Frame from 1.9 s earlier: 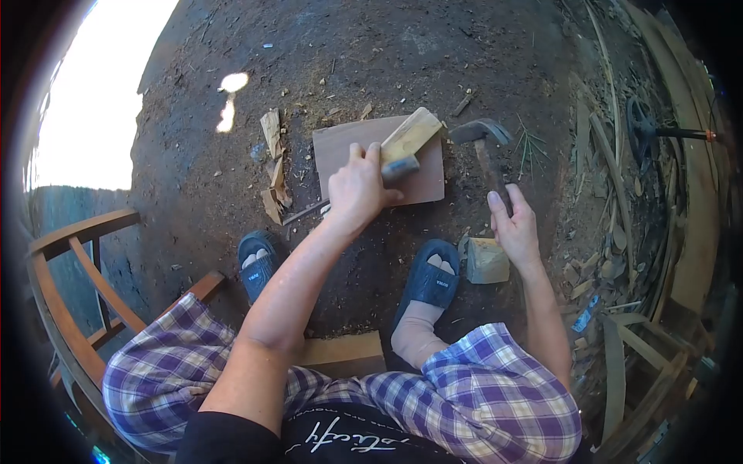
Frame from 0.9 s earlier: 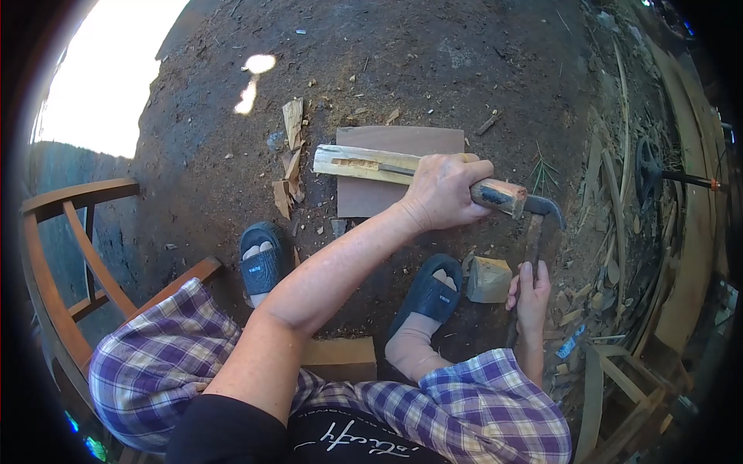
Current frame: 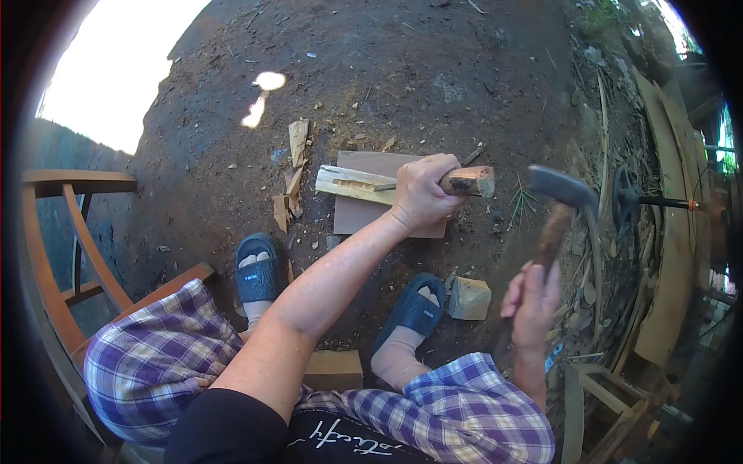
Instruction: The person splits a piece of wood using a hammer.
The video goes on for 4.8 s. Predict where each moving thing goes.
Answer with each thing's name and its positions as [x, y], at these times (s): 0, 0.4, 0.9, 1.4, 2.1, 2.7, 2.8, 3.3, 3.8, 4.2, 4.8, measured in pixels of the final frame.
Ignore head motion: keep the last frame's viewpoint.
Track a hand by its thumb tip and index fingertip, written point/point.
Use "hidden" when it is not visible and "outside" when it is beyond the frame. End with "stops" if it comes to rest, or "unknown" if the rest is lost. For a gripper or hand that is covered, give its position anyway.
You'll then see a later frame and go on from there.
claw hammer: [553, 234] [535, 247] [467, 240] [462, 243] [460, 246] stops
wooden-handled chisel: [441, 182] [446, 183] [443, 190] [442, 190] [448, 196] [454, 204] stops
left hand: [471, 188]/[454, 177] [463, 194]/[459, 178] [465, 195]/[454, 184] [465, 197]/[455, 185] [475, 205]/[460, 191] [474, 212]/[463, 199] stops
right hand: [537, 268]/[525, 267] [514, 273]/[509, 269] [466, 269]/[469, 266] [458, 268]/[465, 267] stops

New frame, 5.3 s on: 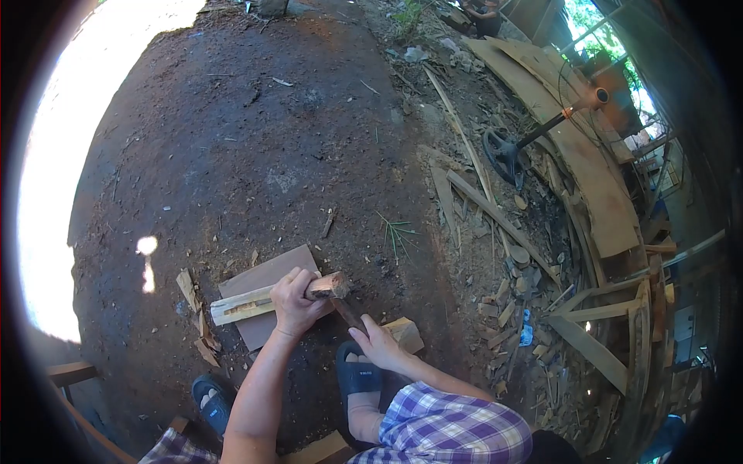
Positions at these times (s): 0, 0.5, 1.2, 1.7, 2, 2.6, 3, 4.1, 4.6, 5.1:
claw hammer: [346, 312] [348, 327] [345, 314] [470, 301] [427, 296] [374, 314] [448, 315] [427, 289] [355, 306] [341, 310]
wooden-handled chisel: [308, 290] [307, 292] [267, 289] [293, 293] [291, 293] [291, 292] [293, 292] [286, 293] [270, 286] [240, 305]
left hand: [327, 288]/[315, 283] [325, 294]/[315, 281] [291, 266]/[274, 278] [314, 282]/[300, 282] [311, 281]/[298, 282] [313, 279]/[299, 282] [314, 281]/[301, 282] [310, 280]/[295, 283] [282, 265]/[274, 276] [237, 275]/[237, 288]
right hand: [352, 330]/[361, 322] [352, 342]/[352, 327] [353, 335]/[354, 321] [433, 324]/[414, 313] [417, 333]/[401, 328] [440, 346]/[415, 327] [459, 348]/[430, 325] [413, 318]/[398, 319] [361, 325]/[365, 320] [351, 331]/[360, 318]

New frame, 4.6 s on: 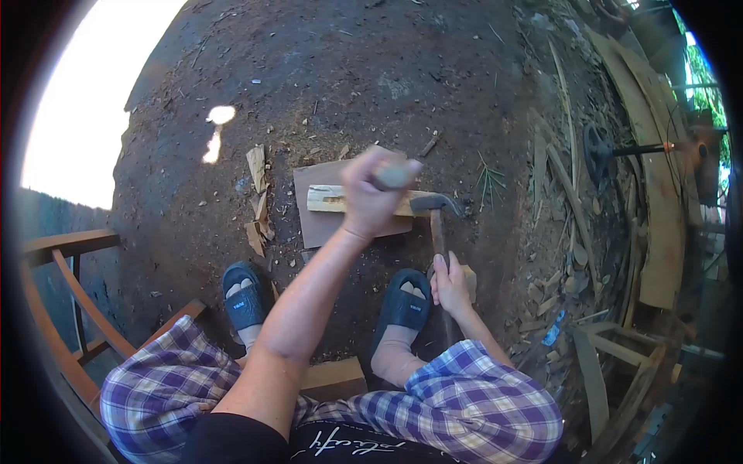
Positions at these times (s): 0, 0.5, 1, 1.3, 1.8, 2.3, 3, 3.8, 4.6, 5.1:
claw hammer: [438, 235] [424, 235] [425, 235] [424, 234] [423, 236] [425, 237] [428, 248] [429, 248] [604, 261] [537, 252]
wooden-handled chisel: [377, 181] [339, 190] [288, 177] [303, 172] [308, 163] [357, 180] [409, 204] [408, 199] stops
left hand: [401, 162]/[387, 171] [350, 154]/[341, 171] [271, 133]/[277, 154] [293, 131]/[295, 149] [304, 119]/[302, 139] [395, 158]/[376, 163] [443, 196]/[423, 193] [435, 194]/[421, 185] [439, 180]/[418, 186] [438, 184]/[420, 189]
right hand: [439, 257]/[440, 254] [428, 260]/[438, 250] [428, 260]/[439, 250] [427, 260]/[438, 251] [427, 261]/[438, 252] [425, 261]/[436, 253] [425, 260]/[439, 248] [424, 259]/[440, 248] [570, 281]/[545, 261] [527, 298]/[510, 276]

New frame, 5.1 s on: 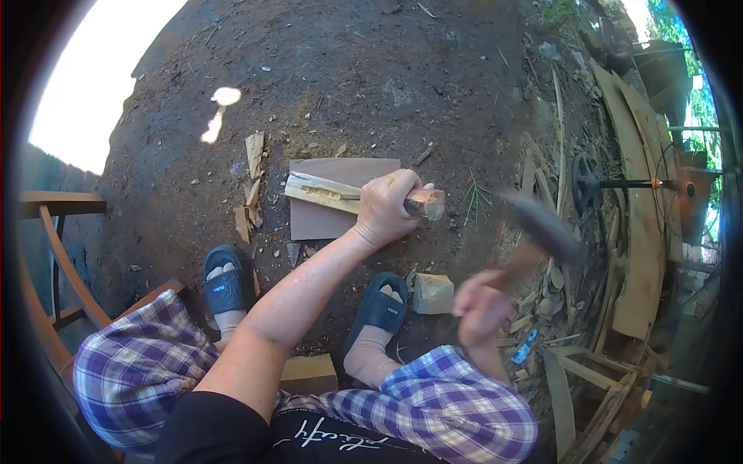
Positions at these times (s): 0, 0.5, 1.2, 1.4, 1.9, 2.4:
claw hammer: [520, 262] [516, 246] [482, 254] [584, 302] [518, 274] [445, 246]
wooden-handled chisel: [403, 201] [403, 203] [406, 203] [407, 204] [401, 201] [407, 218]
left hand: [433, 191]/[415, 193] [435, 192]/[416, 192] [434, 196]/[417, 195] [436, 197]/[419, 196] [427, 196]/[413, 193] [434, 211]/[421, 208]
right hand: [508, 303]/[492, 282] [493, 279]/[477, 274] [495, 289]/[478, 277] [546, 298]/[521, 281] [497, 297]/[485, 280] [444, 257]/[432, 265]

